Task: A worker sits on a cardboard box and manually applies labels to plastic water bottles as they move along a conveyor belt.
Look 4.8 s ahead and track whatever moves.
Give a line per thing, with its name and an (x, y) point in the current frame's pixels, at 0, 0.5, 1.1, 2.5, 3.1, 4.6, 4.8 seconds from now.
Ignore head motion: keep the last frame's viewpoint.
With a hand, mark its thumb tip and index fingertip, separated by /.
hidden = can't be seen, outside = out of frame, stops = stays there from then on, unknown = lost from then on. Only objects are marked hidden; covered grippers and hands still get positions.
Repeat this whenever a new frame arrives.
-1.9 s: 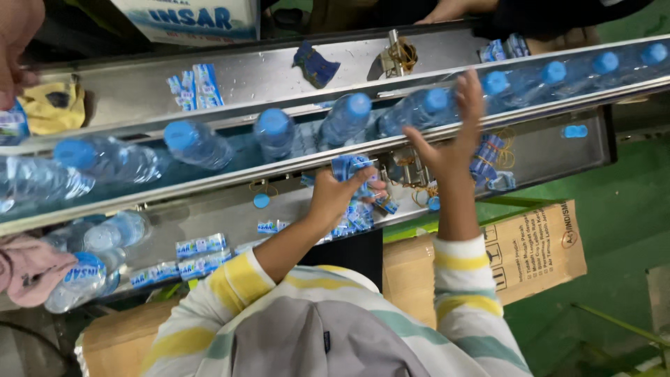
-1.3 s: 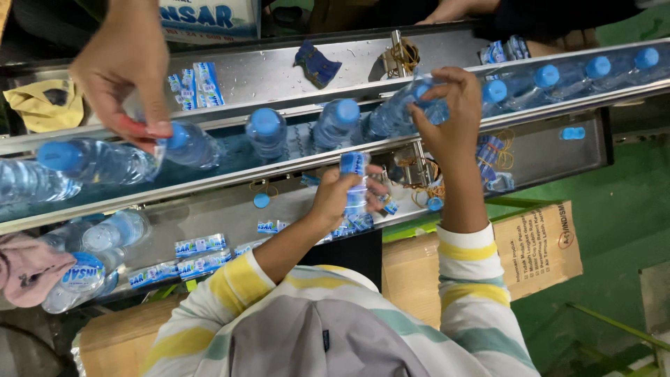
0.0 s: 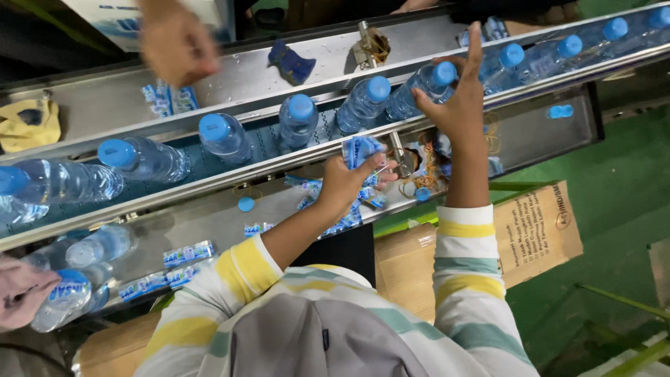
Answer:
bundle of blue labels: (362, 157) (388, 141) (395, 169) (387, 159) (389, 155) (355, 174) (329, 181)
left hand: (384, 156)/(387, 153) (416, 138)/(412, 150) (409, 143)/(417, 170) (408, 156)/(414, 148) (409, 146)/(402, 155) (370, 165)/(374, 168) (351, 170)/(354, 163)
right hand: (414, 90)/(476, 33) (427, 90)/(529, 51) (499, 71)/(497, 73) (453, 78)/(490, 44) (428, 151)/(448, 134) (348, 110)/(352, 104) (352, 113)/(364, 84)

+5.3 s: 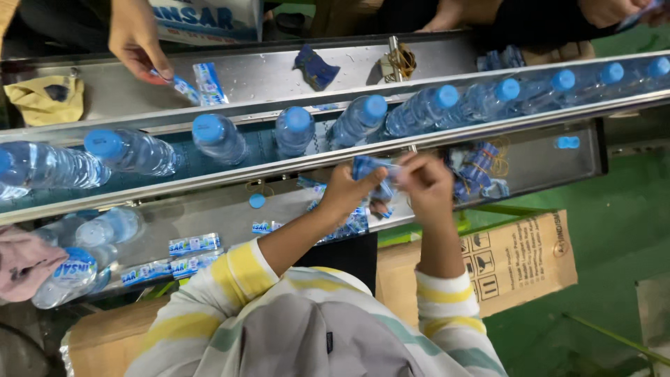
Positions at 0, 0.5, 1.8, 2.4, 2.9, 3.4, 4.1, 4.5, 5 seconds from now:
bundle of blue labels: (368, 174) (351, 186) (368, 195) (383, 170) (382, 181) (377, 174) (367, 190) (375, 169) (350, 186)
left hand: (393, 165)/(386, 180) (362, 179)/(372, 169) (380, 185)/(387, 185) (403, 165)/(401, 172) (405, 174)/(397, 186) (399, 168)/(396, 180) (378, 188)/(388, 178) (394, 160)/(385, 170) (370, 161)/(374, 182)
right hand: (391, 179)/(397, 174) (415, 100)/(423, 96) (411, 105)/(418, 109) (445, 105)/(500, 78) (486, 91)/(552, 73) (523, 108)/(590, 94) (420, 104)/(442, 84) (430, 122)/(490, 92) (409, 104)/(410, 103)

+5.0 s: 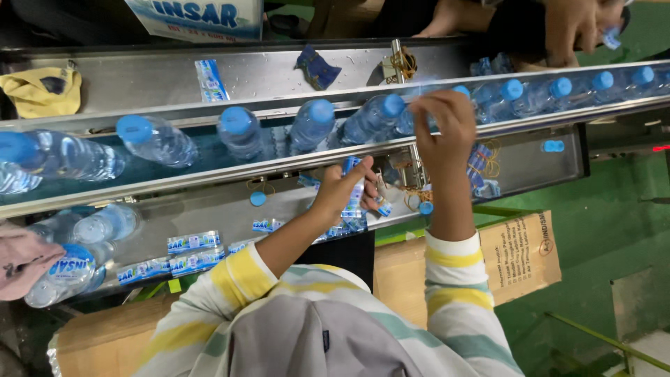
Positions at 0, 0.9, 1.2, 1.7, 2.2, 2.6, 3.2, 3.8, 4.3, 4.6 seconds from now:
bundle of blue labels: (353, 185) (363, 198) (368, 197) (373, 181) (343, 212) (335, 212) (335, 202) (333, 178) (332, 196) (339, 191)
water bottle with blue cap: hidden hidden hidden (335, 128) (380, 120) (375, 65) (360, 77) stops
left hand: (373, 161)/(376, 181) (378, 196)/(384, 181) (384, 200)/(386, 187) (389, 174)/(383, 182) (357, 183)/(367, 200) (351, 186)/(359, 205) (348, 197)/(357, 189) (353, 171)/(344, 175) (343, 189)/(354, 181) (355, 190)/(360, 180)
right hand: (412, 105)/(414, 105) (461, 102)/(480, 99) (459, 106)/(514, 73) (403, 180)/(422, 165) (387, 104)/(408, 84) (392, 57)/(409, 28) (347, 116)/(350, 103) (361, 183)/(369, 177) (392, 109)/(406, 109) (407, 124)/(458, 79)

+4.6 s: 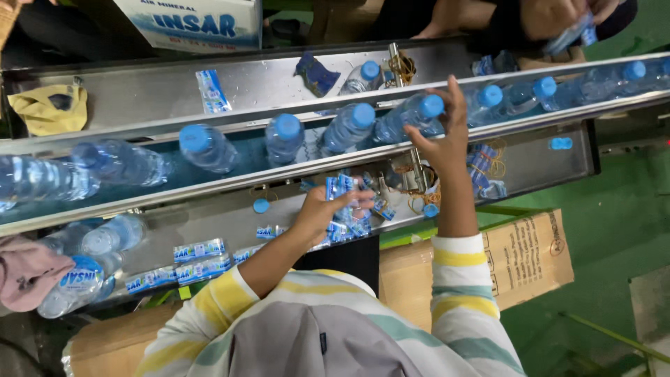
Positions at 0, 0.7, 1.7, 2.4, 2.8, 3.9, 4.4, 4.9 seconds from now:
bundle of blue labels: (341, 197) (346, 189) (334, 198) (350, 216) (351, 224) (350, 205) (364, 187) (354, 216)
capless clear water bottle: (120, 163) (120, 163) (120, 163) (120, 163) (120, 163) (432, 70) (438, 67) (438, 67)
left hand: (357, 196)/(362, 185) (356, 180)/(359, 192) (348, 188)/(347, 195) (370, 207)/(374, 217) (360, 224)/(376, 221) (369, 201)/(362, 208) (386, 171)/(387, 183) (363, 212)/(377, 197)
right hand: (407, 128)/(457, 82) (384, 178)/(390, 175) (364, 202)/(371, 197) (450, 104)/(461, 108) (447, 118)/(505, 78) (440, 67)/(445, 47) (401, 181)/(407, 174) (427, 114)/(436, 115)

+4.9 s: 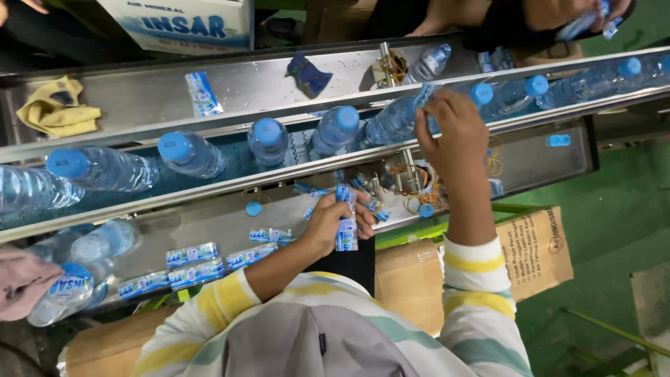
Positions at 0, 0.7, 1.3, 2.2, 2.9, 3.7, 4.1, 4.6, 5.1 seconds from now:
bundle of blue labels: (345, 217) (358, 186) (327, 220) (335, 210) (340, 195) (331, 216) (327, 195) (341, 198) (336, 218)
left hand: (354, 213)/(369, 197) (385, 180)/(375, 189) (341, 217)/(348, 197) (350, 190)/(354, 204) (358, 191)/(356, 193) (332, 215)/(343, 200) (339, 180)/(343, 186) (358, 185)/(355, 196) (348, 212)/(358, 213)
right hand: (418, 113)/(427, 114) (378, 197)/(389, 179) (382, 125)/(409, 88) (389, 142)/(395, 142) (403, 134)/(459, 97) (353, 119)/(362, 107) (382, 122)/(433, 81) (413, 131)/(483, 105) (361, 130)/(366, 127)

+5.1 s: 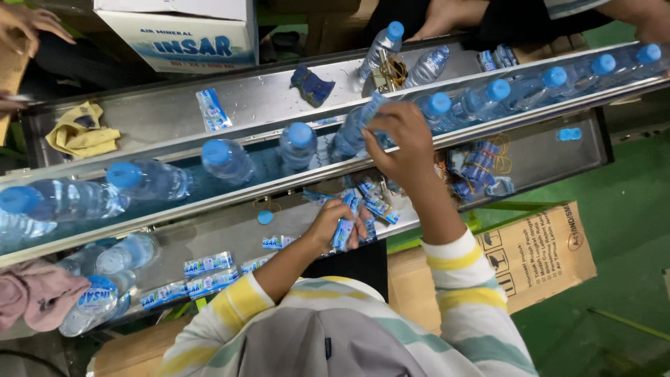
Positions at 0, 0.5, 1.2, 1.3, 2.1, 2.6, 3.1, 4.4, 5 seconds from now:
bundle of blue labels: (345, 220) (352, 190) (371, 173) (373, 175) (365, 199) (364, 192) (343, 198) (362, 213) (397, 170)
left hand: (357, 214)/(367, 214) (368, 178)/(371, 183) (390, 166)/(368, 180) (389, 167)/(377, 181) (376, 199)/(381, 187) (384, 171)/(385, 183) (361, 188)/(362, 179) (370, 212)/(384, 191) (418, 169)/(415, 152)
right hand: (364, 132)/(369, 129) (386, 121)/(442, 70) (429, 145)/(450, 124) (405, 171)/(409, 173) (408, 128)/(451, 83) (405, 151)/(411, 154) (375, 131)/(409, 78) (453, 106)/(459, 112) (434, 158)/(453, 143)

